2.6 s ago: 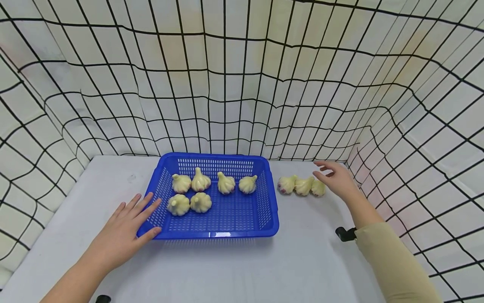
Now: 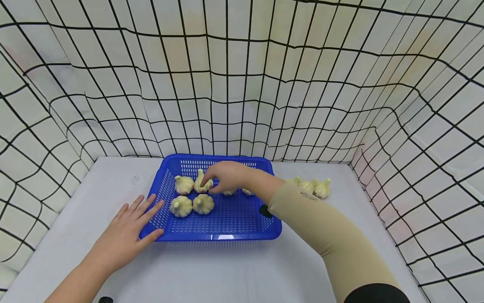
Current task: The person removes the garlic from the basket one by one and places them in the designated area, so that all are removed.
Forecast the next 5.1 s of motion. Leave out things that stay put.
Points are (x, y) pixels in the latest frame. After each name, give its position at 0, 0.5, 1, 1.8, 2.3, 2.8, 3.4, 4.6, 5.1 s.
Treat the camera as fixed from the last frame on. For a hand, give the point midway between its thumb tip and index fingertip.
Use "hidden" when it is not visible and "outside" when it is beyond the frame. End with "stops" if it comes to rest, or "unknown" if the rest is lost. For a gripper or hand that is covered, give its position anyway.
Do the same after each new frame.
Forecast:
white garlic bulb: (203, 204) (203, 204) (203, 205) (204, 202) (206, 190) (214, 179) (238, 173) (292, 191) (293, 201)
right hand: (197, 190) (191, 200) (191, 203) (192, 196) (197, 182) (209, 170) (234, 163) (289, 183) (289, 193)

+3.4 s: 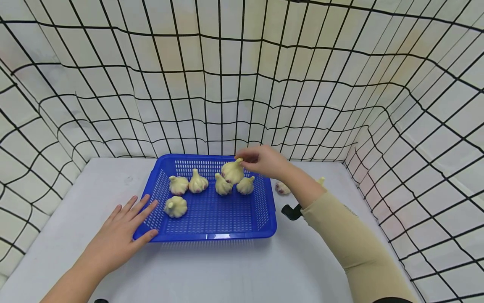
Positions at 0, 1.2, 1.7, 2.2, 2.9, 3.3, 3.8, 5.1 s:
white garlic bulb: (232, 173) (286, 190) (287, 199) stops
right hand: (229, 163) (283, 182) (284, 192) (282, 194) (282, 193) (282, 194) (283, 194) (273, 176)

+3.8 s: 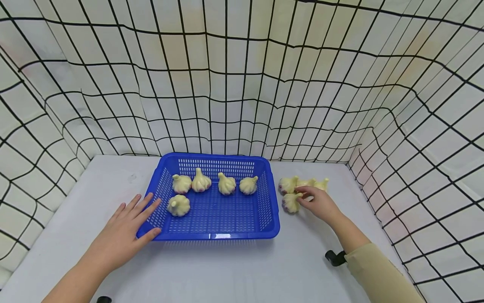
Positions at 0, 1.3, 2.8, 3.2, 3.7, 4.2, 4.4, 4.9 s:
right hand: (286, 195) (276, 176) (215, 168) (199, 177) (183, 192) (171, 201) (168, 203) (166, 207)

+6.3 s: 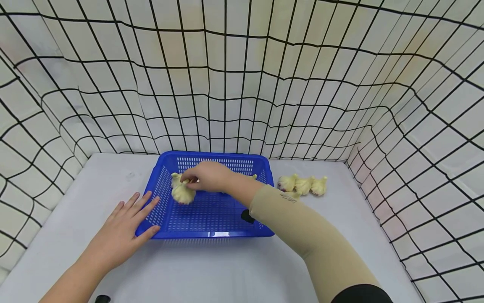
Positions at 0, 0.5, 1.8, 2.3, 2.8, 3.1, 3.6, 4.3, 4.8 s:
white garlic bulb: (183, 193) (191, 179) (246, 167) (268, 173) (291, 182) (305, 186) (316, 190) (311, 200) (309, 202)
right hand: (176, 185) (186, 170) (244, 157) (266, 164) (289, 173) (303, 177) (314, 182) (307, 191) (305, 194)

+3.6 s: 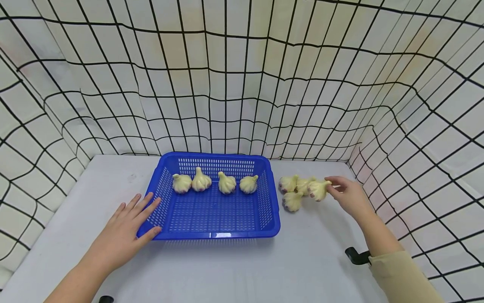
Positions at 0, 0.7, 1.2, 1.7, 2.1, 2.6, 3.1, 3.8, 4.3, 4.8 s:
white garlic bulb: (317, 190) (312, 201) (310, 203) stops
right hand: (315, 182) (308, 192) (306, 194) (305, 194) (306, 194) (303, 198) (302, 197) (308, 191) (304, 183) (288, 175)

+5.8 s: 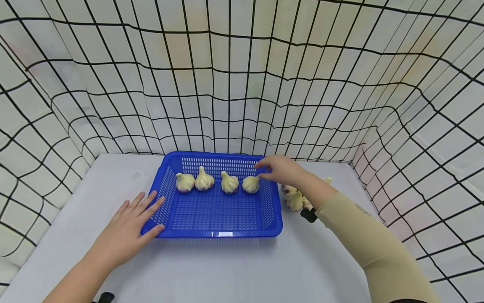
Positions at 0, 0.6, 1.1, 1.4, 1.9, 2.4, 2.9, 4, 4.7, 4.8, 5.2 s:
white garlic bulb: (251, 184) (251, 184) (251, 184) (251, 184) (252, 183) (248, 177) (255, 172) (290, 175) (324, 185) (328, 187) (336, 193)
right hand: (248, 173) (245, 178) (245, 181) (245, 181) (244, 177) (242, 170) (249, 164) (285, 165) (321, 175) (325, 176) (332, 183)

